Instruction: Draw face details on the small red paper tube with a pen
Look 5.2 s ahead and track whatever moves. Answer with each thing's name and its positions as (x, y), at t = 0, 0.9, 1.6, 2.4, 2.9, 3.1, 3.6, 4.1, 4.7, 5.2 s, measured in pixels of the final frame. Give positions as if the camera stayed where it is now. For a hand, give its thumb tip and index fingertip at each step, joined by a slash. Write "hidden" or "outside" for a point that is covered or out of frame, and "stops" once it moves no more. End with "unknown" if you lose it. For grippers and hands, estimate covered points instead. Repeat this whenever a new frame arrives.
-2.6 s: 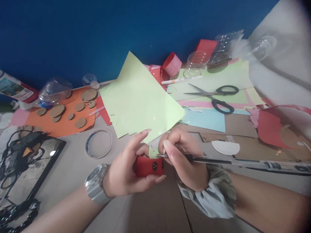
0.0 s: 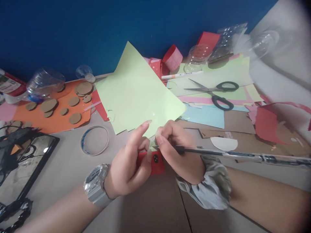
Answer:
small red paper tube with eyes and green crown: (155, 162) (158, 164) (151, 164) (152, 165) (149, 166) (145, 163) (144, 162) stops
clear pen with black grip: (236, 155) (242, 148) (245, 158) (241, 155) (240, 151) (234, 145) (233, 146) (233, 152) (236, 154) (220, 139)
left hand: (149, 153)/(157, 118) (153, 158)/(148, 117) (149, 145)/(140, 116) (148, 154)/(154, 121) (162, 161)/(149, 153) (156, 153)/(154, 155) (157, 152)/(151, 152) (152, 155)/(150, 155) (152, 154)/(150, 153) (157, 156)/(150, 149)
right hand: (152, 135)/(166, 146) (163, 133)/(171, 150) (163, 136)/(170, 155) (156, 135)/(167, 153) (158, 132)/(169, 148) (158, 129)/(167, 144) (149, 132)/(163, 146) (149, 134)/(162, 144) (153, 132)/(163, 145) (172, 115)/(169, 132)

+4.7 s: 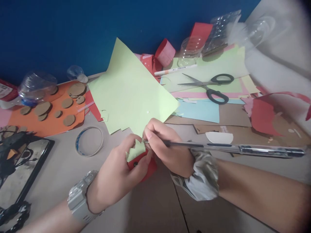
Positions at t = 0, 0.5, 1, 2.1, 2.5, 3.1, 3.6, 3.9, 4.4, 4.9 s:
small red paper tube with eyes and green crown: (139, 161) (139, 159) (140, 157) (143, 158) (144, 157) (143, 153) (145, 156) (144, 161) (144, 161) (146, 162)
clear pen with black grip: (226, 148) (210, 134) (226, 159) (224, 156) (227, 149) (226, 143) (230, 161) (225, 165) (225, 160) (226, 145)
left hand: (146, 153)/(144, 152) (150, 154)/(144, 147) (160, 166)/(136, 149) (148, 158)/(139, 165) (147, 157)/(137, 165) (148, 150)/(141, 161) (155, 161)/(149, 160) (155, 164)/(147, 164) (154, 164)/(147, 162) (152, 166)/(150, 162)
right hand: (145, 131)/(155, 142) (161, 112)/(160, 129) (150, 139)/(159, 153) (140, 139)/(159, 149) (147, 134)/(163, 148) (148, 129)/(161, 142) (149, 138)/(162, 150) (139, 150)/(155, 153) (140, 149)/(158, 151) (147, 130)/(158, 143)

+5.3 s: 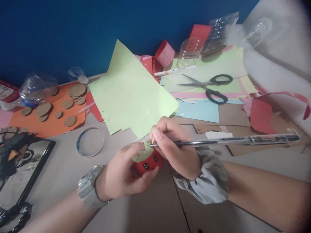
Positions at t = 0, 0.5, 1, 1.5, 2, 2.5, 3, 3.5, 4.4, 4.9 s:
small red paper tube with eyes and green crown: (147, 162) (147, 161) (147, 161) (147, 162) (141, 144) (138, 148) (134, 149) (135, 152) (139, 149) (139, 147)
clear pen with black grip: (225, 141) (225, 142) (224, 141) (221, 138) (208, 133) (191, 129) (196, 132) (200, 137) (212, 147) (216, 143)
left hand: (151, 166)/(151, 163) (153, 170)/(147, 161) (153, 170)/(148, 155) (152, 170)/(149, 155) (150, 156)/(139, 140) (150, 163)/(140, 139) (148, 170)/(137, 134) (145, 157)/(139, 125) (153, 163)/(132, 115) (147, 149)/(131, 118)
right hand: (149, 130)/(162, 144) (149, 129)/(160, 143) (151, 127)/(159, 141) (150, 128)/(159, 142) (165, 115)/(161, 136) (162, 115)/(155, 139) (154, 125)/(157, 144) (161, 129)/(159, 149) (169, 138)/(161, 159) (151, 126)/(157, 144)

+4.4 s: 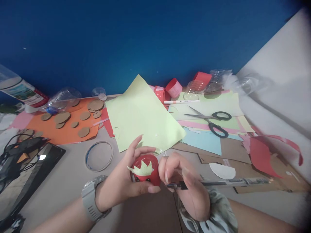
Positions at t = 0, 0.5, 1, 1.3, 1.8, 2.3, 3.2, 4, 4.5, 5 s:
clear pen with black grip: (219, 183) (221, 179) (218, 172) (217, 171) (226, 181) (222, 181) (226, 181) (221, 180) (219, 179) (218, 180)
left hand: (160, 189)/(141, 135) (154, 172)/(141, 138) (154, 187)/(144, 144) (154, 187)/(146, 145) (156, 187)/(146, 142) (160, 175)/(137, 132) (162, 180)/(139, 133) (162, 183)/(157, 171) (161, 179)/(157, 172) (162, 182)/(156, 172)
right hand: (182, 168)/(170, 186) (164, 153)/(166, 169) (162, 155)/(170, 171) (161, 153)/(169, 170) (160, 158)/(170, 175) (155, 153)/(166, 168) (154, 154)/(166, 168) (155, 153)/(166, 168) (153, 154)/(165, 168) (154, 155)/(166, 169)

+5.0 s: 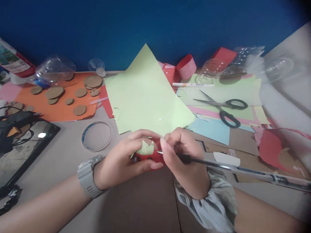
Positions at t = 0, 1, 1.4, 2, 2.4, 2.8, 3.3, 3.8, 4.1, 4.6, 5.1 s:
clear pen with black grip: (235, 169) (229, 167) (239, 172) (243, 168) (241, 168) (242, 172) (244, 167) (241, 164) (239, 165) stops
left hand: (165, 166)/(158, 156) (163, 167)/(160, 156) (160, 166)/(156, 148) (159, 168)/(156, 146) (158, 165)/(155, 145) (158, 168)/(164, 146) (153, 163)/(169, 147) (154, 161)/(156, 145) (154, 161)/(154, 144) (154, 156)/(152, 141) (153, 158)/(150, 143)
right hand: (158, 139)/(170, 154) (157, 141)/(171, 157) (157, 145)/(173, 160) (159, 147)/(173, 159) (158, 148)/(174, 161) (160, 144)/(173, 159) stops

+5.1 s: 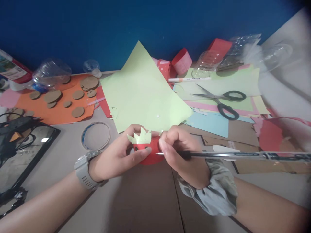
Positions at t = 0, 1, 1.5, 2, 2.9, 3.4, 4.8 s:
clear pen with black grip: (235, 156) (239, 160) (242, 161) (241, 158) (235, 151) (238, 151) (239, 157)
left hand: (151, 154)/(148, 140) (150, 166)/(140, 113) (148, 143)/(155, 124) (141, 136)/(142, 114) (144, 137)/(146, 117) (143, 137)/(148, 118) (139, 133)/(145, 117)
right hand: (155, 139)/(171, 153) (166, 141)/(175, 159) (164, 137)/(172, 156) (167, 134)/(173, 153) (164, 131)/(172, 150) (163, 135)/(172, 153) (159, 136)/(172, 152)

